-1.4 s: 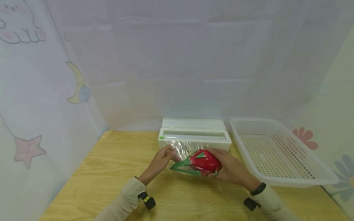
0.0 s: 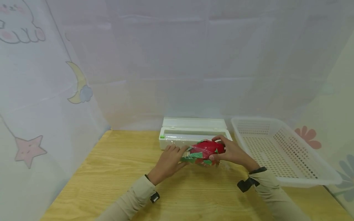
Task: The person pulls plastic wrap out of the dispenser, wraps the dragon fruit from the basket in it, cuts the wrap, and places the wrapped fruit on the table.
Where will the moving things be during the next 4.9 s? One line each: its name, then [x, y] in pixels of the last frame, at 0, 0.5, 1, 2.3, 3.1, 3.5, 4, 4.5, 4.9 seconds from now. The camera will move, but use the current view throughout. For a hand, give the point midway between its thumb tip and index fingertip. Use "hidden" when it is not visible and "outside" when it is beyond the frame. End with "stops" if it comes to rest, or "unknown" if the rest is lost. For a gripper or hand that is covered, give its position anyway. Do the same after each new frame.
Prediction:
red and green dragon fruit: [204, 152] [203, 144] [202, 143] [202, 142] [202, 145] [202, 145] [201, 144] [201, 141] [200, 139]
sheet of clear plastic wrap: [199, 149] [200, 144] [201, 143] [202, 142] [202, 144] [202, 144] [201, 143] [201, 141] [200, 139]
left hand: [192, 157] [191, 150] [189, 146] [187, 146] [187, 147] [187, 147] [188, 147] [188, 144] [192, 144]
right hand: [215, 149] [218, 142] [222, 144] [228, 142] [229, 136] [231, 150] [226, 138] [223, 132] [224, 130]

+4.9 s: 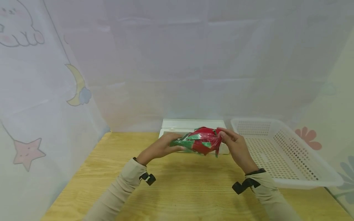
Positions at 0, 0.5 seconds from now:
red and green dragon fruit: [200, 141] [201, 128]
sheet of clear plastic wrap: [200, 141] [200, 129]
left hand: [191, 145] [188, 132]
right hand: [224, 131] [225, 120]

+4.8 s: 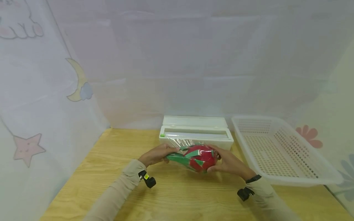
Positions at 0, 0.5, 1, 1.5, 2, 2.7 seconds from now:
left hand: [181, 154] [179, 147] [175, 141] [192, 147] [177, 138] unknown
right hand: [210, 158] [210, 154] [207, 155] [206, 156] [207, 151] unknown

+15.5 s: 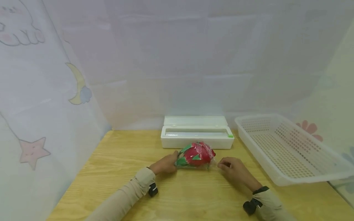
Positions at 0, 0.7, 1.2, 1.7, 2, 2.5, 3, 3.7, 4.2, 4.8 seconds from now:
right hand: [222, 168] [220, 151] [217, 147] [221, 146] [220, 144] [219, 147] [219, 153] [224, 151] [219, 169] [220, 150]

